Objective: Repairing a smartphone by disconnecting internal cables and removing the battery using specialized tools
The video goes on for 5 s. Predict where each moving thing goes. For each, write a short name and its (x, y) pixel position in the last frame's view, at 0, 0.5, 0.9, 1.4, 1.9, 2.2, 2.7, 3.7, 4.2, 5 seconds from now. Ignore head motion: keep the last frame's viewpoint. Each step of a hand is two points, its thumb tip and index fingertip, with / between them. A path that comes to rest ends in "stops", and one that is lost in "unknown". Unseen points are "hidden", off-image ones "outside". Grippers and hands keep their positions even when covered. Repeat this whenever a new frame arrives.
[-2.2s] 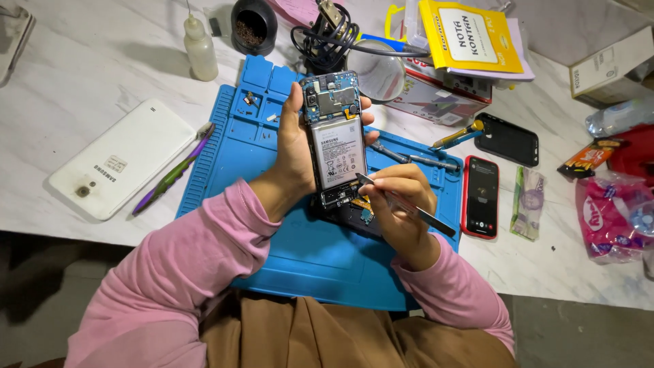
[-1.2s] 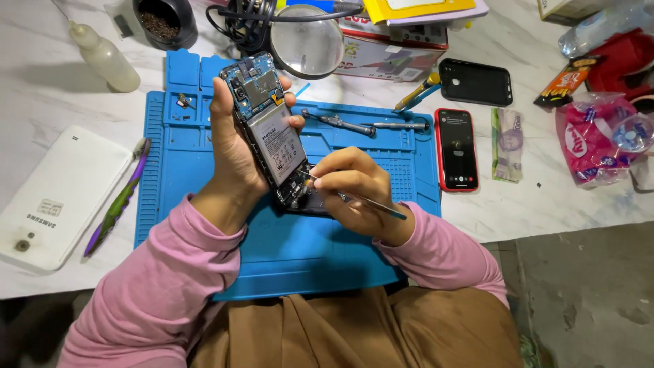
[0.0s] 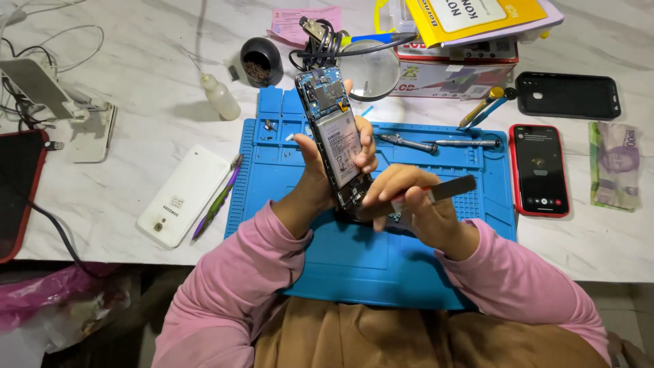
opened Samsung smartphone with exposed battery: (335, 138) (347, 153) (348, 153) (349, 149) (348, 147) (346, 146) (341, 146) stops
flat metal opening tool with red label: (419, 197) (417, 195) (415, 199) (414, 201) (414, 202) (409, 205) (409, 207) (384, 235) (373, 230) (371, 230)
left hand: (289, 140)/(375, 136) (320, 173)/(364, 100) (315, 166)/(366, 102) (318, 159)/(362, 101) (315, 154)/(359, 100) (314, 157)/(351, 98) (318, 164)/(346, 98) (309, 120)/(381, 107) (300, 117)/(373, 103) (303, 123)/(378, 107)
right hand: (417, 189)/(382, 200) (381, 193)/(385, 184) (379, 194)/(382, 186) (377, 194)/(380, 186) (377, 192)/(379, 187) (374, 197)/(376, 191) (373, 199)/(376, 191) (362, 220)/(356, 219) (353, 219)/(348, 214) (354, 212)/(346, 213)

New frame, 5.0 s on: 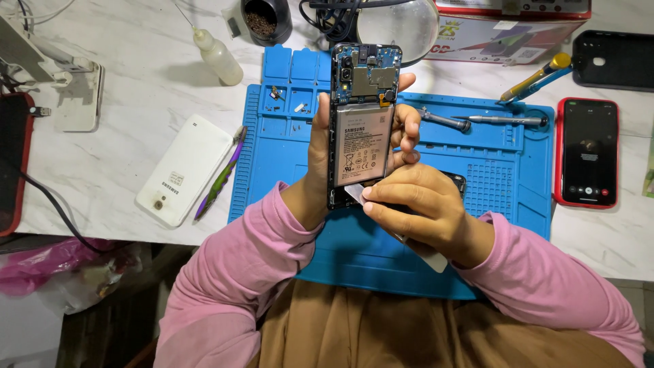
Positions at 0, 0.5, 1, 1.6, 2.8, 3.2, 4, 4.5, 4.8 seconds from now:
opened Samsung smartphone with exposed battery: (364, 127) (347, 127) (340, 129) (354, 119) (343, 116) (349, 118) (364, 119) (361, 120) (368, 126)
flat metal opening tool with red label: (396, 230) (379, 235) (368, 240) (424, 205) (375, 216) (401, 220) (408, 229) (409, 228) (432, 202)
left hand: (320, 97)/(413, 76) (309, 100)/(377, 71) (305, 110)/(363, 72) (315, 90)/(399, 69) (306, 87)/(379, 62) (319, 89)/(395, 73) (337, 90)/(407, 73) (335, 90)/(408, 74) (331, 101)/(406, 76)
right hand: (377, 208)/(368, 208) (370, 226)/(360, 215) (364, 231)/(354, 217) (391, 191)/(394, 187) (369, 205)/(362, 200) (399, 218)/(377, 200) (401, 227)/(380, 212) (402, 226)/(382, 210) (405, 191)/(400, 189)

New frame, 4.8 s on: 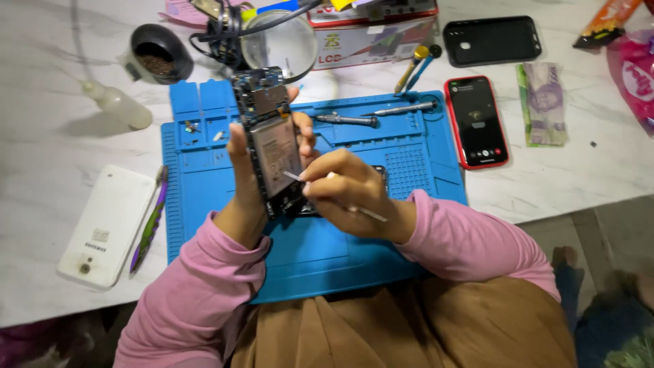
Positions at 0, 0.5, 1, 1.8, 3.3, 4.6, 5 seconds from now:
opened Samsung smartphone with exposed battery: (272, 142) (283, 144) (277, 145) (275, 148) (260, 140) (224, 159) (214, 159)
flat metal opening tool with red label: (335, 197) (339, 176) (342, 182) (341, 183) (333, 197) (307, 250) (304, 248)
left hand: (226, 127)/(296, 90) (255, 137)/(301, 92) (258, 151)/(284, 85) (265, 158)/(274, 87) (220, 126)/(270, 81) (262, 197)/(199, 111) (266, 195)/(185, 117)
right hand: (310, 194)/(304, 192) (317, 177)/(312, 167) (320, 176)/(315, 170) (318, 171)/(309, 172) (307, 192)/(297, 192) (291, 234)/(280, 235) (287, 229)/(278, 230)

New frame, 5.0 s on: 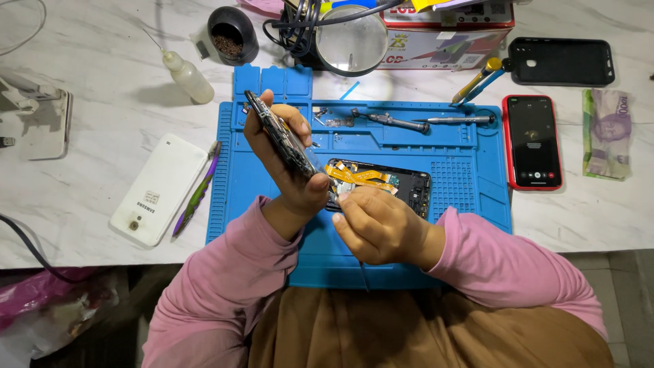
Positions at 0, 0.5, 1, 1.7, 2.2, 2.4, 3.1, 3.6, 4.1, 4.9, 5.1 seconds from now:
opened Samsung smartphone with exposed battery: (285, 140) (286, 140) (303, 130) (311, 129) (316, 132) (325, 131) (333, 123) (336, 127) (344, 128) (332, 126) (334, 126)
flat metal opening tool with red label: (354, 239) (347, 217) (379, 213) (384, 201) (392, 200) (389, 201) (426, 140) (423, 158) (416, 173) (428, 122) (427, 123)
left hand: (329, 182)/(263, 97) (336, 172)/(261, 101) (285, 132)/(291, 74) (283, 108)/(317, 76) (275, 103)/(345, 77) (281, 101)/(356, 78) (283, 99)/(365, 80) (287, 116)/(366, 84) (300, 139)/(374, 97) (290, 105)/(376, 103) (295, 104)/(380, 105)
right hand: (339, 218)/(331, 218) (340, 207)/(333, 215) (351, 204)/(350, 188) (359, 195)/(354, 186) (364, 193)/(361, 184) (362, 196)/(358, 186) (404, 134)/(404, 123) (399, 147)/(402, 138) (388, 155)/(389, 146) (412, 119)/(391, 123) (411, 121)/(392, 124)

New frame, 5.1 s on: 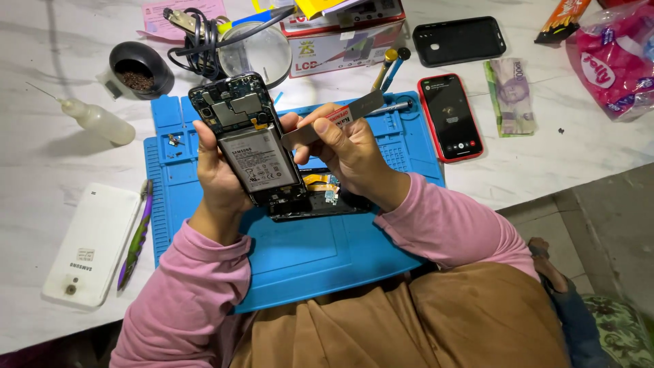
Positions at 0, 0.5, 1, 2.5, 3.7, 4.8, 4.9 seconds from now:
opened Samsung smartphone with exposed battery: (248, 141) (248, 138) (248, 132) (240, 134) (244, 138) (244, 132) (241, 130)
flat metal opening tool with red label: (333, 121) (336, 120) (324, 151) (339, 145) (330, 161) (334, 138) (332, 141)
left hand: (201, 128)/(289, 112) (205, 124)/(284, 106) (200, 127)/(273, 107) (175, 121)/(258, 98) (197, 135)/(264, 101) (197, 118)/(276, 97) (193, 117)/(275, 97)
right hand: (317, 122)/(302, 128) (317, 121)/(301, 124) (297, 146)/(293, 140) (318, 138)/(311, 137) (305, 152)/(302, 144) (312, 133)/(308, 131) (308, 134)/(304, 129)

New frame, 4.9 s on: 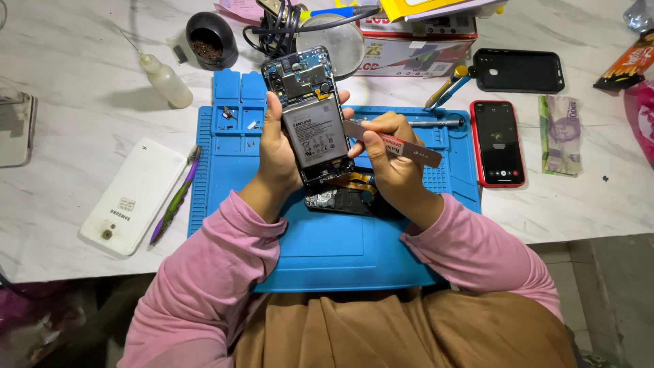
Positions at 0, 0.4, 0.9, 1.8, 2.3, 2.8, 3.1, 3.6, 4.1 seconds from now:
opened Samsung smartphone with exposed battery: (310, 117) (294, 106) (304, 114) (299, 108) (293, 114) (300, 118) (302, 121) (297, 119) (303, 115)
flat metal opening tool with red label: (392, 144) (383, 148) (388, 145) (391, 130) (368, 172) (359, 158) (363, 155) (375, 144) (381, 141)
left hand: (271, 95)/(347, 92) (255, 95)/(319, 81) (266, 108)/(322, 83) (262, 90)/(329, 83) (243, 92)/(306, 74) (249, 93)/(309, 74) (246, 94)/(314, 78) (244, 91)/(309, 76) (322, 114)/(315, 80)
right hand: (372, 133)/(367, 128) (360, 137)/(357, 132) (360, 139)/(356, 133) (369, 128)/(360, 124) (349, 159)/(342, 155) (344, 149)/(342, 144) (350, 144)/(343, 135) (355, 131)/(347, 129) (344, 136)/(349, 128)

